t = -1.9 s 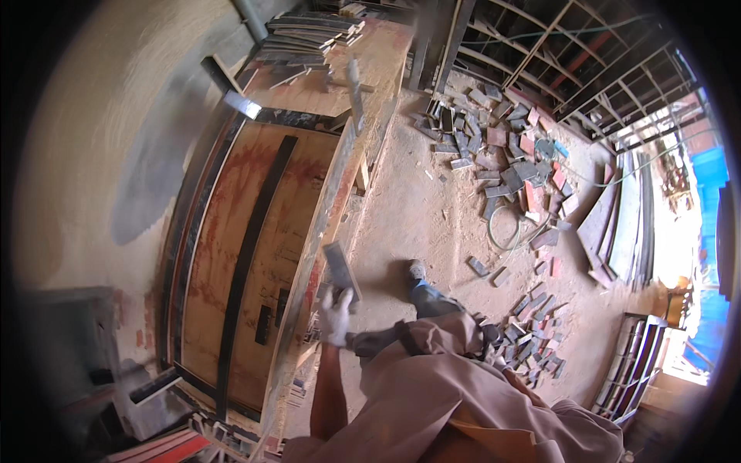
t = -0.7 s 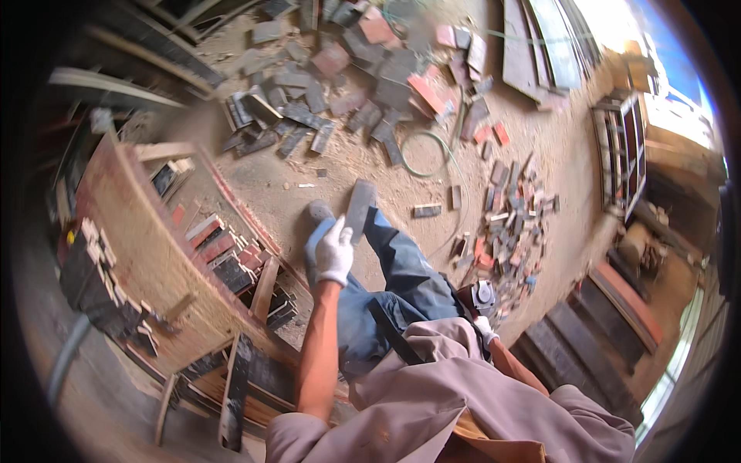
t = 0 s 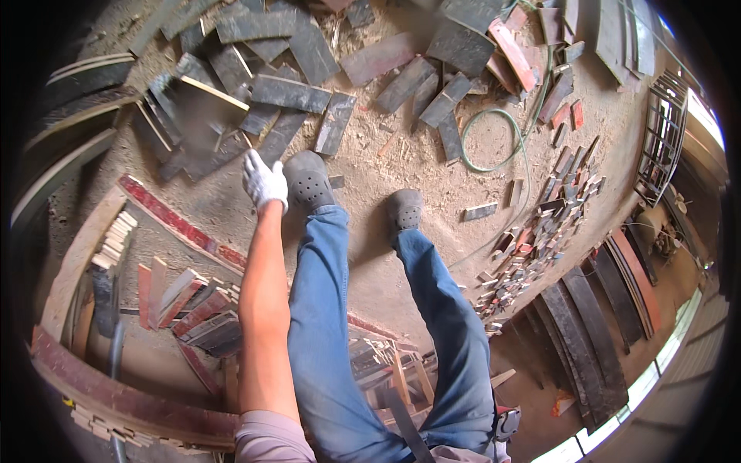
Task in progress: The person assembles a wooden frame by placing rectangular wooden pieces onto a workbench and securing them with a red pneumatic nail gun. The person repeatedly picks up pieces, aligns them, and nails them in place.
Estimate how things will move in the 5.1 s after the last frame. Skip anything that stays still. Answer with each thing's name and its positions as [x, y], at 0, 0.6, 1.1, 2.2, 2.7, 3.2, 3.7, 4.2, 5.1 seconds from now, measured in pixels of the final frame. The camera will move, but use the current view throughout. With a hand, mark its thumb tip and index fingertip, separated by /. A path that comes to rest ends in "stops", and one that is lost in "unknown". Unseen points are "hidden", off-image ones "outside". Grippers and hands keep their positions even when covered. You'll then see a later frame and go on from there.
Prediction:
red pneumatic nail gun: [504, 424] [562, 365] [478, 411] [345, 437] stops
wide black plywood piece: [251, 150] [366, 331] [423, 448] [398, 437] [365, 436] [358, 430] stops
left hand: [284, 161]/[258, 150] [358, 354]/[334, 337] [434, 451]/[429, 445] [400, 440]/[398, 436] [369, 432]/[370, 429] [362, 428]/[361, 426] stops
right hand: [457, 410]/[457, 409] [519, 352]/[520, 349] [504, 418]/[504, 415] [374, 438]/[358, 440] [370, 437]/[361, 439] [362, 429]/[357, 433] [363, 426]/[362, 428] [358, 432]/[356, 435] [361, 426]/[359, 429]

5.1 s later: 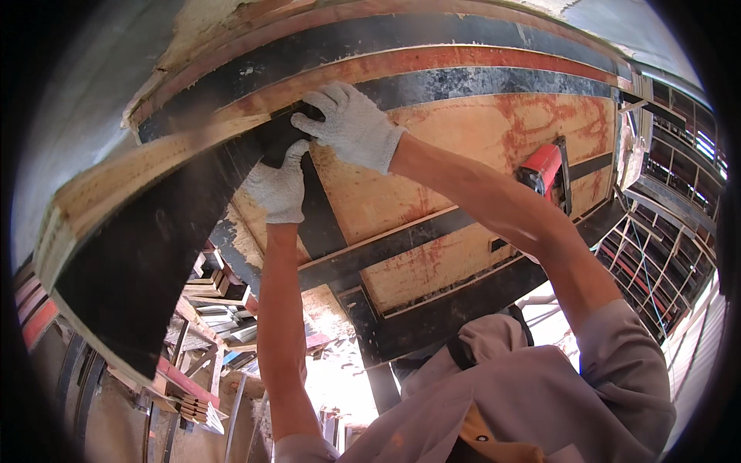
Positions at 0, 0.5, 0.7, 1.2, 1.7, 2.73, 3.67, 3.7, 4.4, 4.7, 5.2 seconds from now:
red pneumatic nail gun: [542, 170] [542, 170] [541, 168] [556, 166] [373, 136] [440, 115] [522, 181] [538, 199] [553, 322] [555, 319] [569, 284]
short black plywood strip: [528, 243] [528, 243] [528, 243] [528, 243] hidden hidden hidden hidden [532, 240] [525, 231] [383, 201]
narrow black plywood strip: [498, 244] [498, 244] [498, 244] [498, 244] [498, 244] [498, 244] hidden hidden [532, 235] [504, 226] [417, 202]
left hand: [309, 143]/[259, 126] [293, 144]/[242, 133] [291, 147]/[236, 139] [289, 143]/[238, 136] [282, 145]/[244, 134] [299, 142]/[246, 139] [296, 130]/[249, 129] [295, 133]/[244, 137] [508, 239]/[512, 225] [508, 241]/[505, 233] [398, 213]/[373, 208]
right hand: [320, 136]/[295, 121] [421, 143]/[421, 98] [541, 200]/[555, 169] [543, 185]/[543, 174] [373, 181]/[385, 190] [433, 154]/[438, 164] [514, 239]/[510, 219] [529, 259]/[527, 236] [543, 338]/[541, 344] [546, 334]/[546, 342] [558, 310]/[562, 312]

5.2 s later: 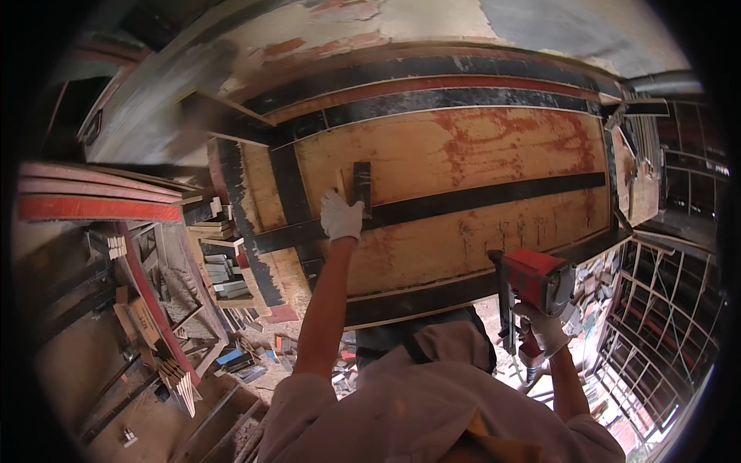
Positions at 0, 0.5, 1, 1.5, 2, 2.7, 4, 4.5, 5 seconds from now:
red pneumatic nail gun: [531, 284] [489, 262] [446, 228] [412, 206] [401, 203] [312, 206] [312, 181] [300, 174] [301, 174]
short black plywood strip: [340, 188] [324, 180] [275, 139] [272, 137] [271, 134] [278, 135] stops
left hand: [359, 205]/[341, 200] [334, 194]/[316, 181] [294, 144]/[270, 155] [292, 138]/[261, 151] [284, 144]/[264, 135] [282, 146]/[273, 131] [210, 114]/[204, 97] [199, 110]/[200, 95] [196, 107]/[200, 92]
right hand: [516, 310]/[522, 313] [471, 289]/[477, 274] [447, 263]/[442, 244] [418, 232]/[405, 210] [406, 220]/[387, 194] [331, 207]/[323, 182] [341, 179]/[318, 149] [325, 171]/[308, 147] [321, 162]/[305, 140]

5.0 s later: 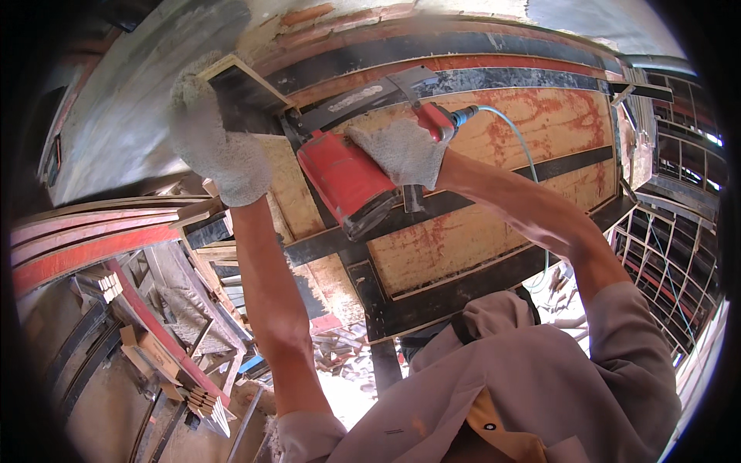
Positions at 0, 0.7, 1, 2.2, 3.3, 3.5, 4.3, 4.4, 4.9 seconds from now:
red pneumatic nail gun: [350, 174] [498, 253] [502, 269] [407, 259] [378, 262] [378, 259] [391, 257] [392, 268] [386, 293]
narrow black plywood strip: [413, 198] [413, 198] [398, 232] [369, 311] [372, 308] [372, 311] [373, 319] stops
left hand: [212, 98]/[209, 74] [414, 187]/[373, 176] [378, 226]/[359, 214] [369, 305]/[366, 305] [373, 306]/[376, 308] [375, 306]/[376, 308] [356, 335]/[359, 328] [351, 370]/[360, 354] [360, 415]/[387, 399]
right hand: [373, 157]/[351, 130] [508, 259]/[506, 230] [512, 282]/[508, 252] [434, 282]/[446, 276] [405, 281]/[414, 279] [406, 277]/[415, 277] [425, 276]/[432, 279] [429, 285]/[436, 288] [419, 307]/[426, 308]

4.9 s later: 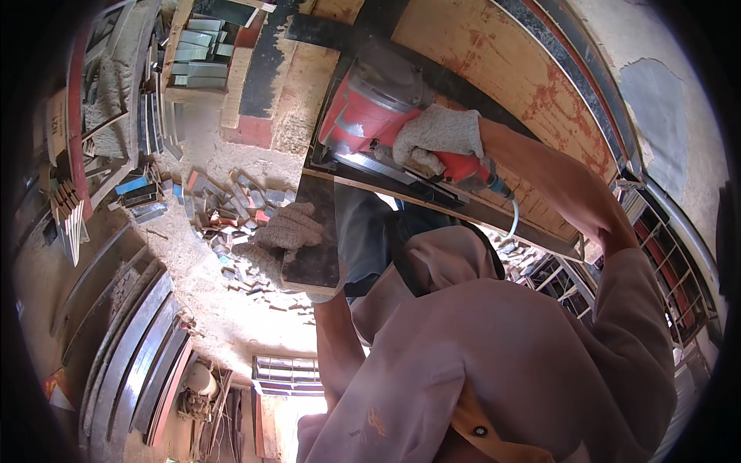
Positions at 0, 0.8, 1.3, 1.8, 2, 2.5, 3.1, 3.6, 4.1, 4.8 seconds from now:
red pneumatic nail gun: [376, 112] [379, 123] [524, 222] [456, 295] [446, 290] [435, 327] [415, 343] [398, 355] [379, 304] [363, 261]
black plywood block: hidden hidden hidden hidden hidden hidden [265, 197] [283, 188] [399, 233] [459, 155]
left hand: [239, 256]/[296, 246] [231, 239]/[268, 227] [215, 204]/[263, 203] [318, 274]/[320, 270] [308, 322]/[312, 322] [271, 233]/[260, 232] [271, 199]/[264, 191] [288, 191]/[278, 188] [406, 247]/[410, 219] [484, 163]/[472, 138]
right hand: [403, 152]/[406, 161] [409, 159]/[421, 162] [506, 267]/[502, 255] [447, 311]/[449, 305] [444, 308]/[444, 303] [423, 333]/[425, 330] [391, 355]/[393, 356] [386, 355]/[388, 356] [365, 311]/[367, 310] [348, 273]/[348, 272]

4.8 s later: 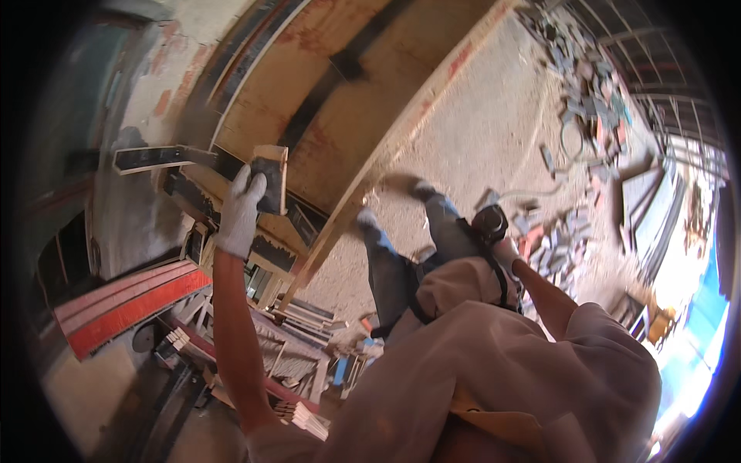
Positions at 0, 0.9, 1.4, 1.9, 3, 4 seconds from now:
red pneumatic nail gun: [489, 227] [440, 248] [394, 235] [391, 235] [380, 243] [540, 247]
black plywood block: [270, 179] [329, 197] [325, 196] [328, 199] [322, 200] hidden
left hand: [262, 170]/[270, 162] [335, 203]/[331, 194] [325, 197]/[329, 194] [333, 219]/[311, 209] [326, 232]/[302, 218] [359, 73]/[331, 77]
right hand: [492, 247]/[492, 247] [424, 266]/[423, 276] [378, 254]/[383, 267] [374, 253]/[384, 266] [366, 269]/[368, 275] [525, 255]/[526, 260]

